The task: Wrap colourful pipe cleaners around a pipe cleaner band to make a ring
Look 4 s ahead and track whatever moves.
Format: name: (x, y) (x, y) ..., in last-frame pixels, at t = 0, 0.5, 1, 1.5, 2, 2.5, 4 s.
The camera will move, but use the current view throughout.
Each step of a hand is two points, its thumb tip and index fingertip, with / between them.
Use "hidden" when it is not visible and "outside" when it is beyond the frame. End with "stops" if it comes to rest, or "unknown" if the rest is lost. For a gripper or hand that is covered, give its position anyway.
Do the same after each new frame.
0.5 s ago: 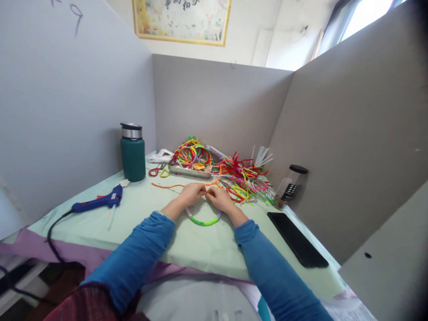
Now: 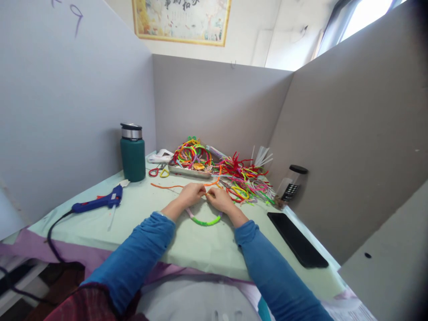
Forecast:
multicoloured pipe cleaner band: (205, 224) (205, 227) (206, 228) (206, 228) (206, 230) (206, 229) (200, 212)
left hand: (203, 193)/(204, 193) (203, 193)/(205, 194) (206, 193)/(204, 194) (207, 192)/(204, 194) (207, 194)/(204, 195) (208, 191)/(206, 192) (209, 186)/(204, 195)

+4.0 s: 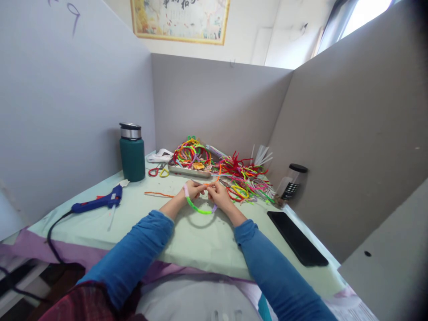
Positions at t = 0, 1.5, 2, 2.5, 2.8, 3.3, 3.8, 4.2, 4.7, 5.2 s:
multicoloured pipe cleaner band: (200, 211) (201, 203) (201, 202) (201, 207) (203, 211) (208, 220) (213, 215) (214, 204) (207, 208) (201, 207)
left hand: (209, 185)/(204, 194) (204, 189)/(204, 192) (207, 190)/(205, 191) (206, 191)/(204, 193) (205, 191)/(205, 193) (205, 194)/(203, 196) (206, 192)/(204, 194) (208, 188)/(206, 187) (209, 189)/(207, 189) (207, 184)/(205, 189)
right hand: (208, 188)/(208, 189) (210, 191)/(209, 190) (209, 194)/(209, 194) (207, 196)/(208, 197) (207, 198)/(207, 198) (207, 198)/(206, 200) (206, 196)/(208, 199) (206, 192)/(209, 194) (208, 189)/(209, 191) (210, 185)/(209, 190)

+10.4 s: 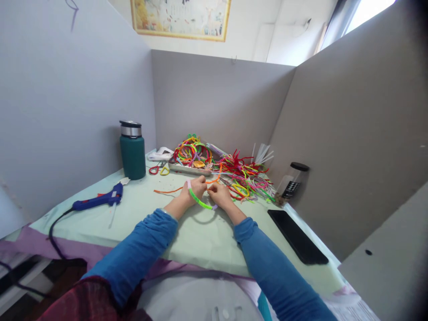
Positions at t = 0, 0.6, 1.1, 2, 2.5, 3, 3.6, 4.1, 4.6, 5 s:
multicoloured pipe cleaner band: (199, 202) (200, 208) (203, 205) (215, 222) (217, 213) (213, 211) (206, 209) (197, 208) (198, 203) (197, 200)
right hand: (210, 192)/(209, 193) (209, 195)/(208, 197) (210, 196)/(209, 196) (210, 198)/(208, 200) (208, 193)/(209, 195) (206, 193)/(207, 190) (209, 187)/(208, 184) (211, 182)/(208, 184) (209, 188)/(206, 184) (208, 189)/(205, 186)

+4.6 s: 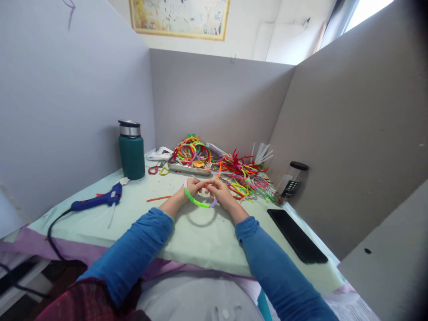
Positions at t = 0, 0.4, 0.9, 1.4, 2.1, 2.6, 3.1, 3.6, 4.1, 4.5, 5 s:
multicoloured pipe cleaner band: (197, 202) (197, 200) (197, 201) (194, 202) (199, 191) (201, 188) (202, 186) (207, 185) (218, 181) stops
left hand: (208, 182)/(201, 192) (208, 183)/(200, 192) (209, 186)/(202, 196) (206, 190)/(205, 192) (204, 187)/(204, 189) (203, 189)/(204, 190) (205, 188)/(201, 188) (207, 194)/(207, 193) (211, 193)/(212, 195) (212, 197)/(211, 197) (211, 195)/(212, 193)
right hand: (208, 187)/(205, 184) (207, 188)/(204, 186) (207, 189)/(206, 188) (209, 191)/(207, 188) (210, 191)/(209, 190) (211, 194)/(209, 194) (214, 195)/(211, 195) (213, 196)/(213, 198) (217, 198)/(215, 195) (218, 200)/(215, 199) (219, 201)/(217, 198)

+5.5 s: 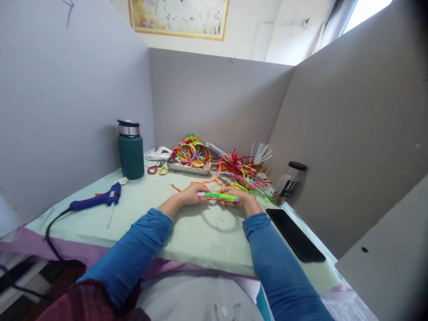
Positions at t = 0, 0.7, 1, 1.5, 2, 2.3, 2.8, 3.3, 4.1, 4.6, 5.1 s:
multicoloured pipe cleaner band: (219, 196) (219, 187) (219, 204) (217, 183) (228, 172) (229, 171) (232, 167) (222, 173) (202, 203) (201, 205) (202, 195)
left hand: (209, 203)/(211, 198) (211, 195)/(210, 196) (212, 195)/(212, 196) (206, 182)/(206, 182) (208, 190)/(212, 187) (210, 189)/(211, 188) (212, 191)/(209, 192) (211, 185)/(205, 190) (209, 182)/(205, 187) (209, 182)/(205, 189) (207, 183)/(202, 189)
right hand: (219, 199)/(218, 198) (216, 204)/(213, 202) (214, 203)/(212, 203) (210, 191)/(209, 190) (213, 191)/(211, 190) (213, 191)/(209, 188) (214, 191)/(206, 186) (210, 188)/(206, 183) (211, 183)/(209, 181) (211, 185)/(208, 182) (208, 190)/(207, 188)

